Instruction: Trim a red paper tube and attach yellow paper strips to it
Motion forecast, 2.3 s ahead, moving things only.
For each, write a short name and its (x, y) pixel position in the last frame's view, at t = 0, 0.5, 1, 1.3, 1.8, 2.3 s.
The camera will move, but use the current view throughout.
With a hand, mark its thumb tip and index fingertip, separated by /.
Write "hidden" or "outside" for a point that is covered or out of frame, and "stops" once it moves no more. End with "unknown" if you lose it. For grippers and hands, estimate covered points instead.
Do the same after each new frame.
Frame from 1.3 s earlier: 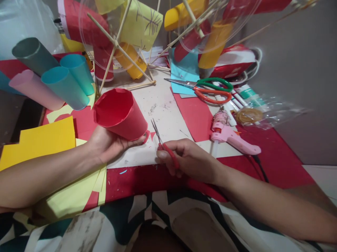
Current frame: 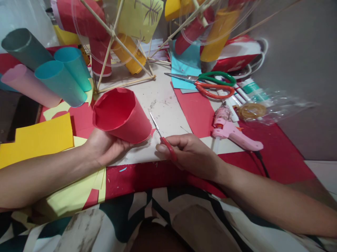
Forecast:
red paper tube: (121, 116) (117, 101) (129, 103) (130, 114) (129, 112) (143, 120)
small red-handled scissors: (163, 141) (163, 144) (163, 142) (164, 140) (169, 136) (173, 127)
left hand: (118, 113)/(130, 107) (118, 98)/(127, 93) (123, 105)/(136, 103) (126, 114)/(139, 111) (124, 108)/(135, 106) (130, 112)/(148, 113)
right hand: (150, 148)/(176, 158) (152, 152)/(171, 166) (151, 146)/(170, 164) (155, 142)/(170, 160) (160, 139)/(169, 159) (167, 128)/(158, 144)

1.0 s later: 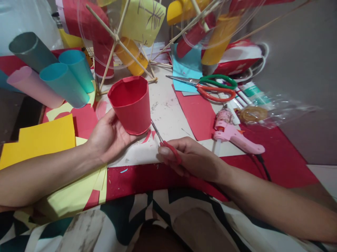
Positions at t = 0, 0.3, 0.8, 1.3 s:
red paper tube: (131, 105) (132, 115) (131, 114) (145, 122)
small red-handled scissors: (164, 143) (165, 142) (171, 138) (175, 129)
left hand: (125, 107)/(138, 105) (128, 115)/(141, 112) (126, 109)/(137, 108) (132, 114)/(150, 115)
right hand: (153, 148)/(171, 166) (157, 144)/(171, 162) (162, 140)/(170, 161) (168, 131)/(159, 146)

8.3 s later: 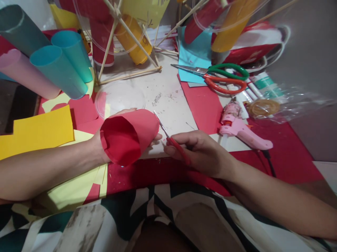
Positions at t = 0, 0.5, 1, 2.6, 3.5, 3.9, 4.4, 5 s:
red paper tube: hidden hidden hidden (161, 144) (166, 140) (127, 106) (117, 115) (121, 123)
small red-handled scissors: (172, 141) (172, 141) (174, 136) (209, 192) hidden (178, 132) (167, 138) (164, 142)
right hand: (158, 153)/(183, 159) (159, 153)/(186, 159) (159, 146)/(187, 155) (180, 208)/(163, 156) unknown

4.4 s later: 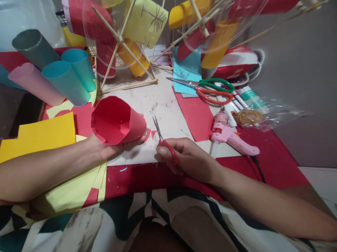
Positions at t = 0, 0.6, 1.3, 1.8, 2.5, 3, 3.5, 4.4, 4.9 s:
red paper tube: (118, 122) (121, 129) hidden hidden (123, 139) (152, 124) (172, 151) (172, 172) (170, 166)
small red-handled scissors: (163, 143) (160, 147) (161, 148) (164, 145) (168, 142) (185, 129) (216, 125) (254, 128) (256, 122)
right hand: (153, 147)/(168, 163) (150, 159)/(171, 169) (152, 159)/(174, 168) (153, 156)/(178, 163) (159, 146)/(176, 163) (176, 129)/(176, 148) (210, 122)/(192, 143) (260, 124)/(211, 145) (252, 115)/(215, 140)

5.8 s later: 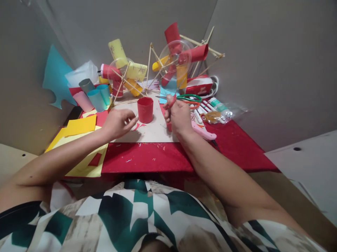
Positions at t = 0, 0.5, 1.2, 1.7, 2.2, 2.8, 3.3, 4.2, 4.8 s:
small red-handled scissors: (172, 101) (171, 104) (167, 107) (170, 104) (171, 102) (170, 103) (170, 105) (168, 108) (215, 92)
curved red paper scrap: (140, 126) (140, 126) (140, 126) (140, 126) (140, 126) (141, 126) (148, 125) (126, 137) (126, 137)
left hand: (138, 119)/(134, 121) (141, 126)/(141, 129) (119, 130)/(117, 130) (122, 163)/(119, 168) (145, 130)/(144, 131) (137, 132)/(132, 132) (145, 125)/(144, 128) (113, 167)/(112, 168) (145, 141)/(147, 134)
right hand: (166, 92)/(165, 108) (165, 94)/(164, 110) (161, 97)/(160, 113) (164, 96)/(162, 111) (167, 95)/(163, 110) (164, 96)/(162, 111) (165, 96)/(162, 112) (161, 103)/(160, 117) (199, 89)/(200, 115)

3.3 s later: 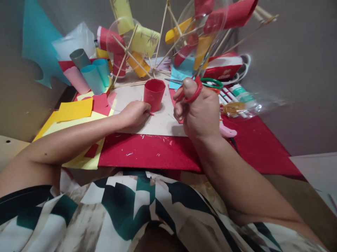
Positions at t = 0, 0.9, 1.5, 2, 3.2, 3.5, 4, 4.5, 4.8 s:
red paper tube: (154, 94) (154, 94) (154, 94) (154, 94) (150, 91) (155, 107) (156, 99) (150, 94) (154, 101)
small red-handled scissors: (192, 88) (188, 93) (316, 59) (160, 134) hidden hidden hidden hidden hidden
curved red paper scrap: (152, 113) (125, 127) stops
left hand: (148, 114)/(147, 116) (110, 160)/(109, 161) (149, 136)/(153, 126) (177, 125)/(178, 126) (149, 97)/(144, 100) (150, 117)/(146, 120) (154, 111)/(150, 117) (152, 100)/(165, 92) (143, 90)/(140, 68)
right hand: (187, 73)/(176, 98) (180, 84)/(173, 105) (274, 54)/(253, 105) (153, 150)/(160, 147) (255, 107)/(257, 107) (182, 87)/(180, 90) (159, 92)/(163, 99) unknown

